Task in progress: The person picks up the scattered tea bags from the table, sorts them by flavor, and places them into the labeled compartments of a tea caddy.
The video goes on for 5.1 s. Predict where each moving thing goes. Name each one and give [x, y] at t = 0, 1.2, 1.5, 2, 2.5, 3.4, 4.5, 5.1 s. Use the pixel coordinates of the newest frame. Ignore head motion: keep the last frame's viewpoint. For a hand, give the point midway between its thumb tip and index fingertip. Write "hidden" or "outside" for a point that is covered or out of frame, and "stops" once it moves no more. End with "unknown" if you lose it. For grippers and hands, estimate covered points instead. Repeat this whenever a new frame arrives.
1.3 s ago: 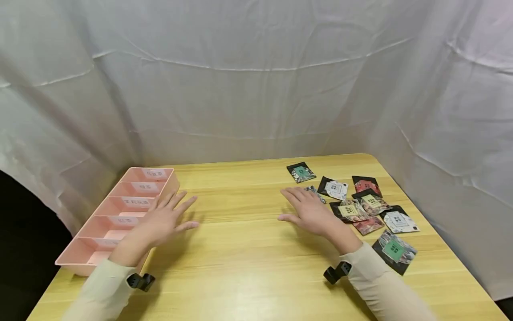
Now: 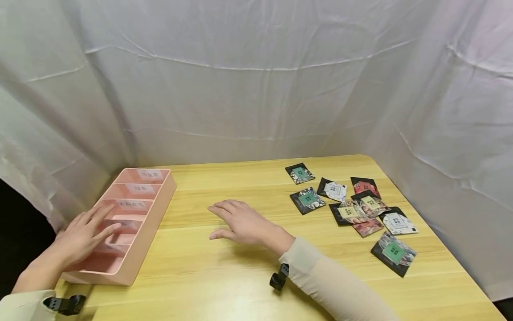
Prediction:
pink divided tea caddy: [120, 223] [142, 226] [149, 227] [157, 229] [172, 228] [210, 221] [249, 215] [264, 218]
left hand: [119, 213] [126, 230] [130, 235] [130, 241] [146, 245] [187, 233] [226, 225] [241, 229]
right hand: [211, 221] [173, 230] [174, 232] [182, 233] [199, 229] [238, 226] [277, 224] [292, 229]

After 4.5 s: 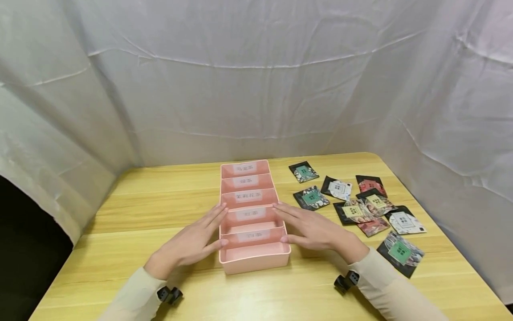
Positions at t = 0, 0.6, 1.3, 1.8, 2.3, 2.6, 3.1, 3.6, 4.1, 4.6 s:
pink divided tea caddy: [251, 215] [266, 217] stops
green and black floral tea bag: [311, 199] [311, 199] [311, 199] [311, 199] [311, 198] [311, 199] [311, 199] [313, 198] [310, 191] [310, 177]
left hand: [228, 225] [243, 228] [247, 220] stops
right hand: [279, 224] [295, 228] [303, 203] [307, 189] [316, 193] [316, 194] [315, 195] [318, 189] [319, 182] [322, 170]

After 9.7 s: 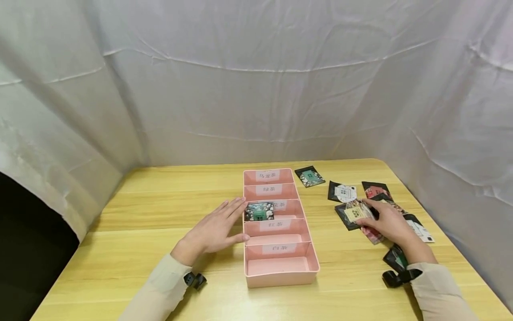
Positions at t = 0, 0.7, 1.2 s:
yellow and black tea bag: [354, 214] [350, 210] [342, 196]
right hand: [360, 209] [359, 202] [350, 187]

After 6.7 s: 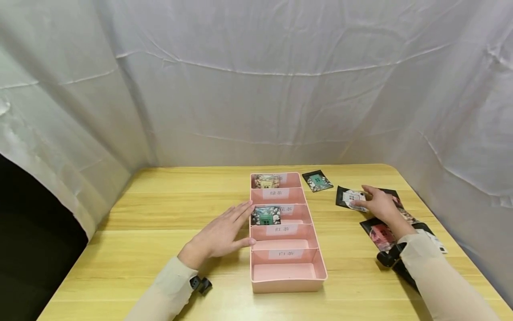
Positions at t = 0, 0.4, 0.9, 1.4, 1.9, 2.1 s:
white and black tea bag: [351, 199] [350, 199] [348, 200] [344, 197] [337, 191] [334, 190]
right hand: [357, 193] [356, 197] [355, 195] [353, 187] [349, 179] [344, 177]

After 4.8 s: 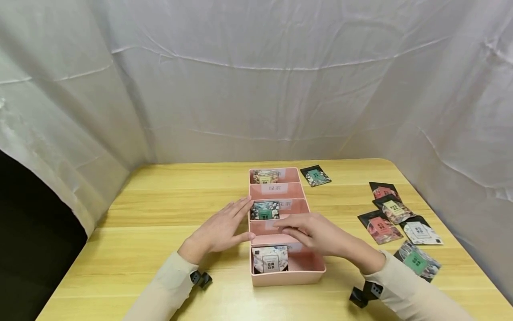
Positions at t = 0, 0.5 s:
right hand: [281, 229] [316, 205]

